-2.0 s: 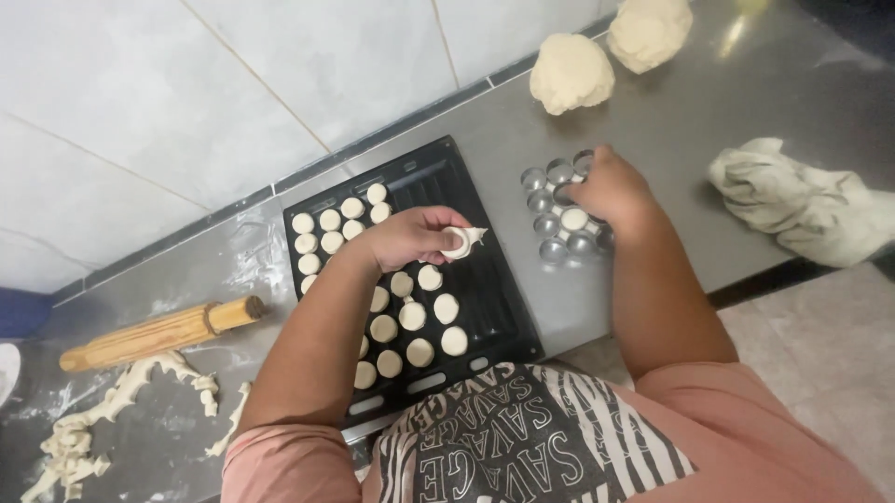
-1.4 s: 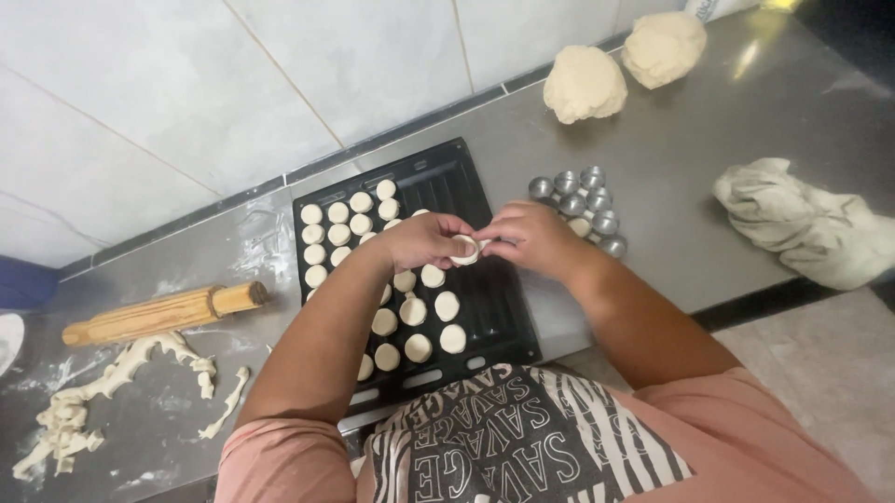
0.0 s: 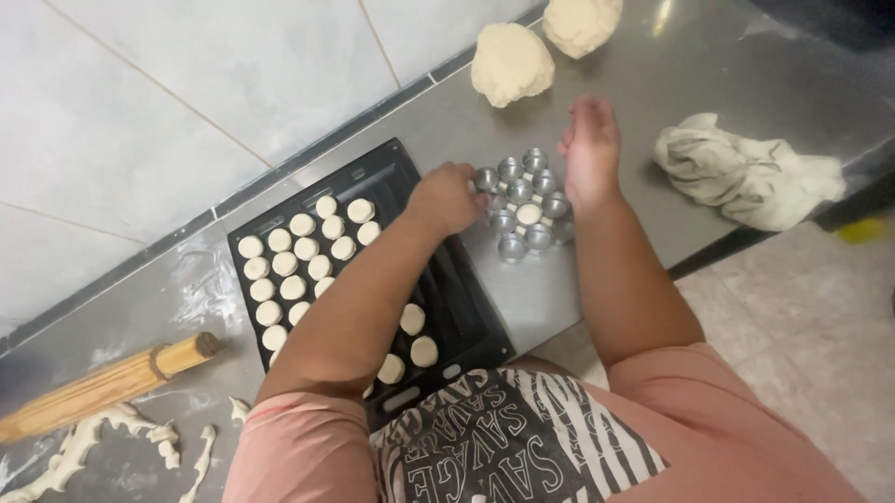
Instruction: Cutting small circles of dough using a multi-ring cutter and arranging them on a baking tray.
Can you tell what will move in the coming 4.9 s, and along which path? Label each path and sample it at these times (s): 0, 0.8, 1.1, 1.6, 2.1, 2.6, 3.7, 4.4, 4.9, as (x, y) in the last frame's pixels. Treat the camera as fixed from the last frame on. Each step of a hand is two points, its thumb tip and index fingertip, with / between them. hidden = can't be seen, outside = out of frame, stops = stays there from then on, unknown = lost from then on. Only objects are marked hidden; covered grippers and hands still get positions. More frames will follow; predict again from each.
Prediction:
metal multi-ring cutter: (523, 204) (498, 194) (475, 165) (465, 183) (471, 189) (467, 188) (512, 150) stops
small dough circle: (527, 214) (492, 206) (483, 182) (478, 192) hidden hidden (343, 184) (351, 192) (350, 193)
left hand: (481, 195)/(472, 179) (460, 169)/(444, 153) (435, 155)/(415, 141) (461, 196)/(466, 177) (457, 197)/(467, 185) (463, 212)/(465, 215) (347, 186)/(338, 177) (346, 187)/(348, 183) (357, 204)/(333, 206)
right hand: (584, 106)/(572, 110) (516, 137)/(535, 136) (473, 173)/(497, 160) (443, 195)/(484, 152) (460, 204)/(477, 162) (457, 198)/(461, 166) (503, 182)/(490, 166) (504, 185)/(495, 169) (505, 189)/(494, 172)

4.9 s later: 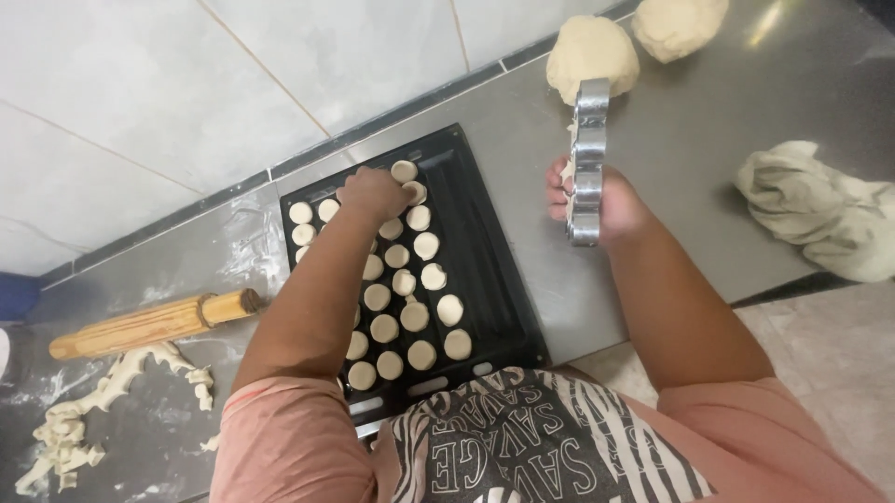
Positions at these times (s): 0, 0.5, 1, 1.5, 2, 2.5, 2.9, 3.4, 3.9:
metal multi-ring cutter: (589, 162) (586, 162) (520, 201) (386, 324) (168, 436) (161, 396) (192, 335) (176, 355) (142, 372)
left hand: (411, 186)/(386, 184) (407, 192)/(383, 187) (488, 302)/(466, 252) (366, 360)/(366, 330) (160, 483)/(166, 456) (137, 431)/(148, 408) (171, 361)/(185, 341) (164, 378)/(178, 354) (147, 398)/(156, 354)
right hand: (566, 192)/(558, 172) (565, 192)/(560, 174) (514, 216)/(513, 179) (404, 344)/(395, 311) (226, 403)/(217, 384) (229, 393)/(227, 392) (191, 414)/(198, 385) (198, 404)/(203, 383) (140, 440)/(146, 405)

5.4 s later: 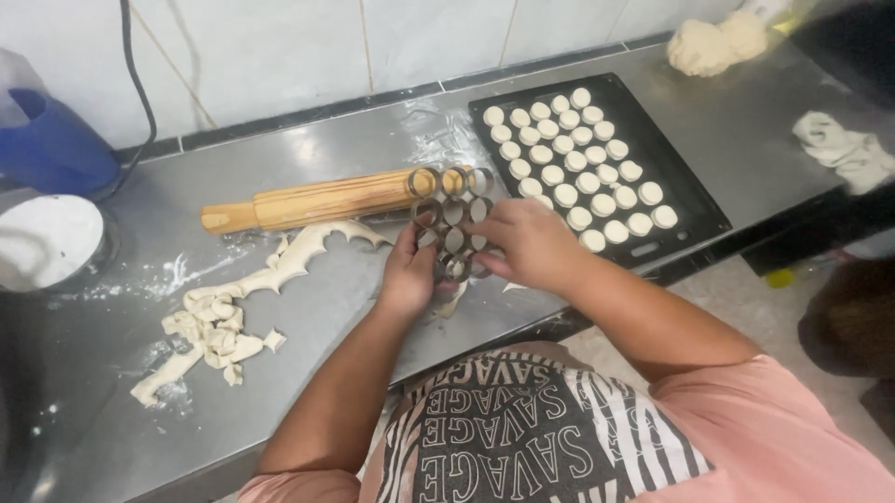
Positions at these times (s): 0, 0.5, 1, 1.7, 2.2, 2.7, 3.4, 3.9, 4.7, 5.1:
metal multi-ring cutter: (450, 221) (454, 220) (453, 224) (462, 230) (466, 237) (456, 225) (351, 110) (394, 160) (402, 157) (402, 157)
wooden rolling pin: (338, 200) (338, 200) (338, 200) (338, 200) (338, 200) (338, 200) (338, 200) (318, 121) (326, 114) (326, 114)
short curved dough scrap: (513, 286) (513, 286) (513, 286) (513, 286) (513, 286) (513, 286) (513, 286) (501, 248) (408, 261) (367, 236)
left hand: (438, 249)/(435, 214) (429, 256)/(434, 217) (430, 246)/(430, 218) (434, 255)/(441, 227) (442, 260)/(454, 231) (423, 245)/(431, 220) (339, 137)/(334, 121) (372, 155)/(370, 158) (253, 321)/(238, 310) (174, 357)/(116, 366)
right hand: (471, 256)/(472, 231) (476, 255)/(475, 225) (478, 261)/(478, 230) (480, 240)/(486, 209) (464, 259)/(477, 221) (500, 227)/(502, 213) (556, 274)/(555, 266) (518, 316)/(513, 255) (424, 344)/(401, 266) (353, 253)/(358, 228)

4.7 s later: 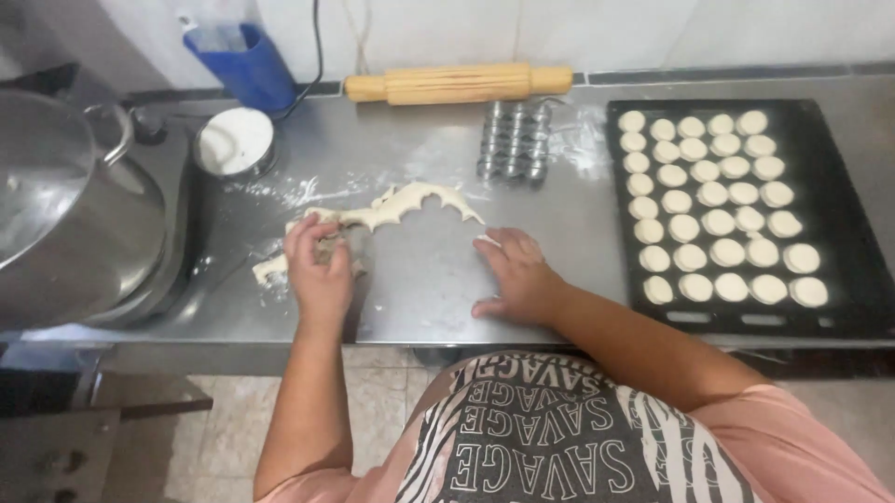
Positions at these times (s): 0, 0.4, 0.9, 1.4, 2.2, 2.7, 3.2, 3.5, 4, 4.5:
long scalloped dough strip: (399, 204) (399, 204) (389, 204) (411, 202) (434, 204) (433, 214) (446, 193) (450, 209) (421, 224) (444, 256)
pile of dough scraps: (310, 247) (319, 243) (340, 216) (390, 235) (455, 241) (441, 262) (439, 259) (440, 260) (436, 270) (491, 220)
short curved dough scrap: (485, 240) (457, 207) (449, 212) (468, 210) (483, 199) hidden hidden hidden hidden hidden
left hand: (340, 245)/(332, 232) (283, 253)/(246, 244) (351, 219)/(333, 207) (412, 244)/(380, 226) (481, 273)/(439, 232) (386, 201)/(376, 179) (439, 203)/(416, 182) (456, 220)/(435, 211) (406, 187)/(415, 183) (423, 228)/(427, 215)
right hand: (468, 319)/(476, 242) (437, 217)/(452, 197) (453, 225)/(444, 202) (460, 211)/(459, 201) (477, 195)/(475, 190) (434, 246)/(453, 190) (435, 263)/(445, 200) (440, 250)/(457, 205) (435, 288)/(427, 259) (510, 236)/(495, 212)

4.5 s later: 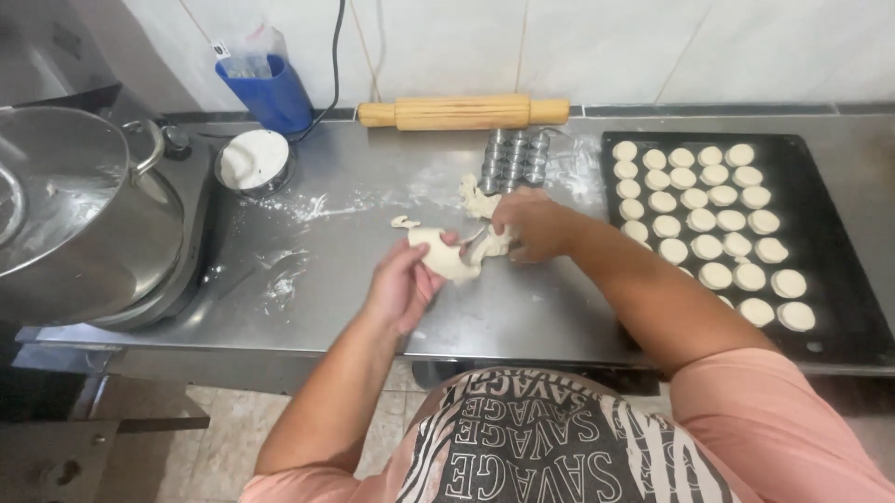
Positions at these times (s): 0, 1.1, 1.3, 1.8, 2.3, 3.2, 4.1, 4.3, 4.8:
metal multi-ring cutter: (515, 159) (525, 169) (465, 313) (424, 340) (417, 340) (422, 336) (433, 335) stops
long scalloped dough strip: (442, 256) (432, 298) (393, 273) stops
pile of dough scraps: (494, 240) (506, 220) stops
left hand: (428, 244)/(433, 232) (387, 310)/(405, 302) (385, 304)/(398, 295) (401, 307)/(390, 293) (411, 302)/(398, 287) (397, 302)/(400, 287) (463, 259)/(446, 233) (469, 263)/(449, 235) (475, 266)/(452, 227)
right hand: (512, 257)/(498, 233) (560, 216)/(560, 175) (508, 357)/(492, 311) (454, 392)/(452, 346) (461, 355)/(455, 340) (446, 343)/(460, 335) (480, 313)/(490, 291) stops

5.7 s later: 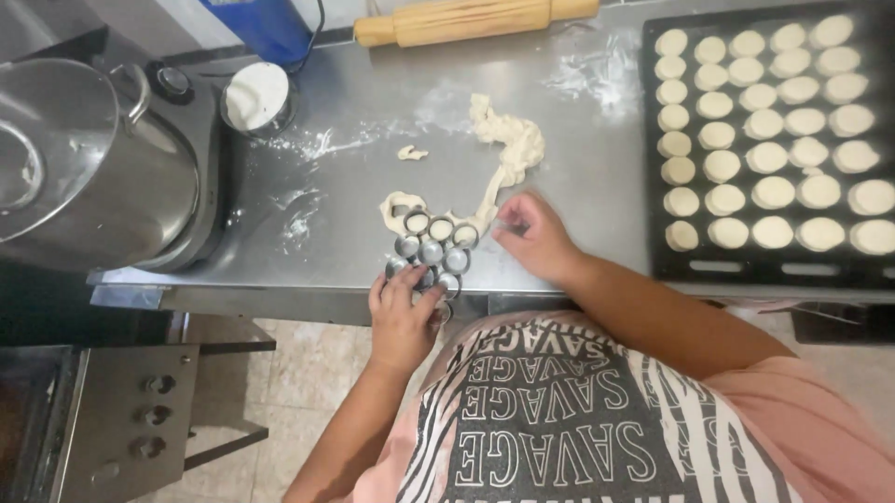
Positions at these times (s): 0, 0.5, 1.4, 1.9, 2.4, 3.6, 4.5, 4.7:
metal multi-ring cutter: (429, 260) (373, 229) (419, 253) (435, 255) (453, 248) (471, 247) (487, 257) (483, 248)
small dough circle: (441, 228) (450, 228) (471, 228) (489, 240) (505, 256) stops
small dough circle: (417, 222) (418, 221) (422, 218) (419, 226) (436, 222) (454, 220) (538, 242) (567, 227)
left hand: (439, 313)/(442, 290) (373, 255)/(350, 245) (381, 254)/(390, 253) (401, 240)/(412, 246) (421, 228)/(426, 235) (446, 226)/(442, 229) (465, 232)/(460, 237) (444, 231)/(454, 240)
right hand: (495, 232)/(503, 216) (496, 232)/(501, 218) (482, 228)/(457, 202) (482, 248)/(472, 237) (513, 243)/(508, 186) (516, 230)/(516, 196) (528, 239)/(520, 210) (579, 223)/(568, 202)

